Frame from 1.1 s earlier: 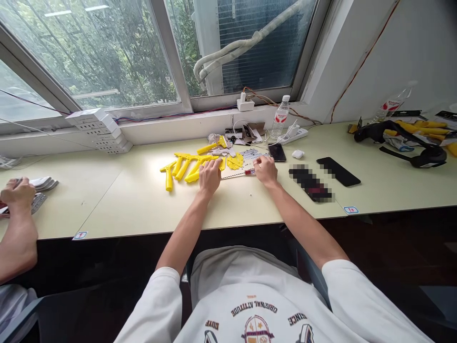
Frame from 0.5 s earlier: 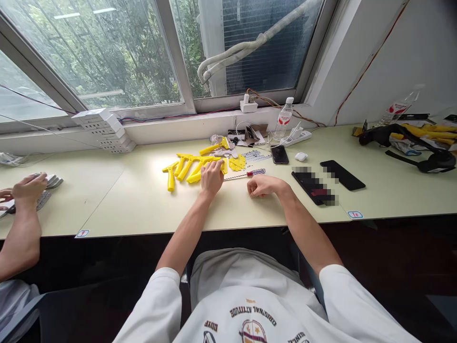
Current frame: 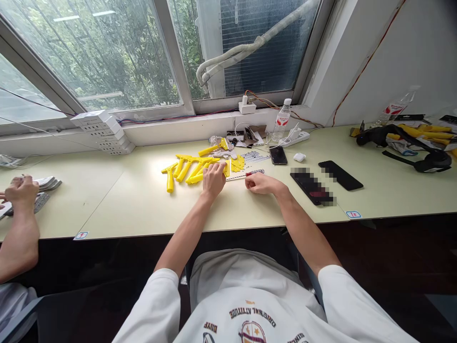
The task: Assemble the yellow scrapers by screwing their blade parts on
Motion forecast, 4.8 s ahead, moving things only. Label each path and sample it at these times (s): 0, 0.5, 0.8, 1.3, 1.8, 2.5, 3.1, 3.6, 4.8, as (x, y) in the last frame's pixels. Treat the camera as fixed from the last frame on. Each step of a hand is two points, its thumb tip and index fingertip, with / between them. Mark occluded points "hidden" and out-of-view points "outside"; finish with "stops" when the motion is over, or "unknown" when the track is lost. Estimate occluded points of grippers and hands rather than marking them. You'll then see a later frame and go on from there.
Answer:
yellow scraper with metal blade: (216, 171) (217, 175) (217, 175) (218, 175) (217, 173) (221, 170) (224, 178) stops
left hand: (220, 174)/(227, 165) (225, 176)/(232, 170) (225, 176)/(232, 170) (225, 175)/(231, 168) (225, 175)/(231, 166) (224, 161)/(222, 166) (234, 169)/(229, 174) (235, 174)/(232, 179) (235, 175)/(231, 177)
right hand: (253, 190)/(249, 190) (243, 183)/(231, 178) (242, 185)/(229, 178) (242, 184)/(229, 177) (243, 174)/(235, 167) (247, 164)/(246, 165) (243, 168)/(242, 167) (241, 172)/(237, 174) (248, 165)/(246, 168)

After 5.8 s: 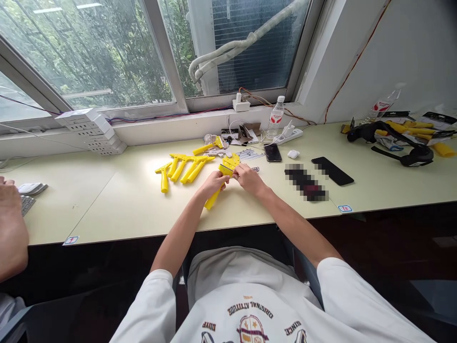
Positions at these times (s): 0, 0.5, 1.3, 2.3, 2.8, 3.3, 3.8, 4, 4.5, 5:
screwdriver with red and purple handle: (242, 172) (242, 172) (243, 174) (257, 155) (257, 155) (256, 156) (254, 156) (254, 156) (255, 157) (252, 159)
left hand: (231, 179)/(228, 181) (232, 181)/(227, 183) (225, 173)/(220, 173) (226, 171)/(217, 171) (226, 171)/(218, 171) (225, 170)/(217, 171) (225, 172)/(218, 171) stops
right hand: (234, 176)/(234, 177) (234, 176)/(235, 176) (251, 174)/(250, 166) (270, 145)/(272, 148) (271, 146)/(272, 148) (271, 146)/(270, 148) (268, 148)/(269, 148) (269, 147)/(269, 148) (269, 146)/(271, 148) (262, 151)/(265, 150)

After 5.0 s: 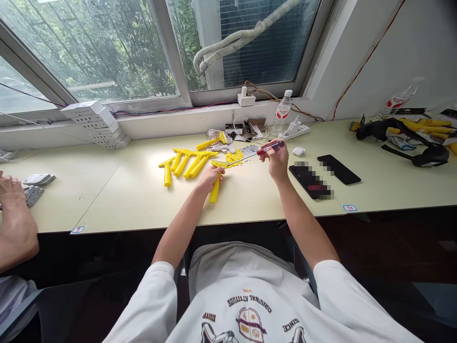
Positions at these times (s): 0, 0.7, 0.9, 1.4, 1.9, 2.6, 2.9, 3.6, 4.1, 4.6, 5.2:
screwdriver with red and purple handle: (256, 154) (247, 153) (242, 148) (234, 145) (242, 147) (241, 147) (240, 150) (242, 146) (247, 149) stops
right hand: (267, 147)/(269, 146) (253, 148)/(255, 138) (241, 141)/(245, 130) (233, 135)/(234, 134) (241, 133)/(248, 132) (239, 137)/(247, 136) (242, 146)/(241, 138) (249, 136)/(248, 125) (256, 143)/(261, 122) (259, 144)/(262, 127) (258, 145)/(263, 126)

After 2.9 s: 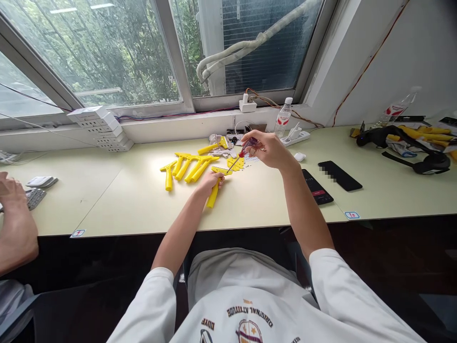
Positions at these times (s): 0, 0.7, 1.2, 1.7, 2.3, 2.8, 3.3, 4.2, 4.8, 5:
right hand: (244, 151)/(243, 144) (251, 142)/(250, 131) (258, 149)/(262, 129) (260, 150)/(264, 133) (259, 151)/(264, 133) (257, 152)/(265, 136) (257, 152)/(267, 138) (254, 154)/(263, 138) stops

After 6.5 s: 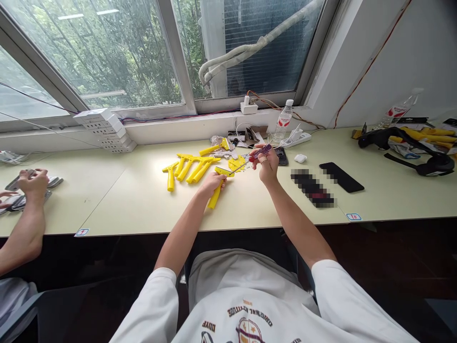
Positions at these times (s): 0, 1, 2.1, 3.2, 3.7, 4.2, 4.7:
screwdriver with red and purple handle: (251, 160) (253, 162) (254, 159) (267, 177) stops
left hand: (228, 177)/(224, 178) (229, 177)/(225, 178) (229, 177)/(225, 179) (220, 162)/(227, 169) (231, 172)/(225, 174) (230, 176)/(231, 173) (233, 173)/(232, 170)
right hand: (259, 152)/(256, 147) (253, 153)/(262, 154) (255, 151)/(259, 154) (263, 169)/(268, 163) (253, 165)/(251, 163) (254, 166)/(252, 165) (237, 166)/(235, 168)

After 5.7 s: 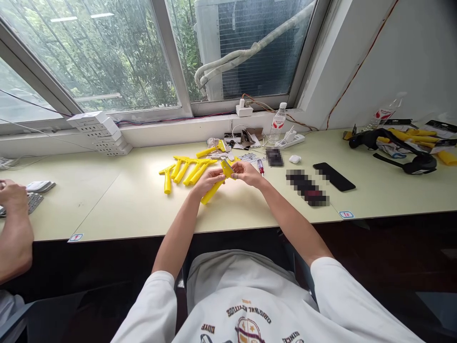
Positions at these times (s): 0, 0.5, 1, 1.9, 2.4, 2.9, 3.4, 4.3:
yellow scraper with metal blade: (219, 182) (222, 179) (223, 180) (221, 180) (219, 182) (211, 172) (219, 180) (222, 184)
left hand: (228, 176)/(230, 176) (225, 177)/(226, 170) (227, 183)/(230, 172) (228, 181)/(232, 173) (228, 182)/(232, 181) (212, 162)/(210, 162) (222, 171)/(219, 169) (228, 178)/(226, 176)
right hand: (229, 177)/(231, 171) (231, 181)/(232, 179) (231, 182)/(235, 181) (230, 170)/(236, 174) (230, 167)/(235, 175) (249, 167)/(245, 166) (247, 169)/(243, 168) (235, 170)/(232, 170)

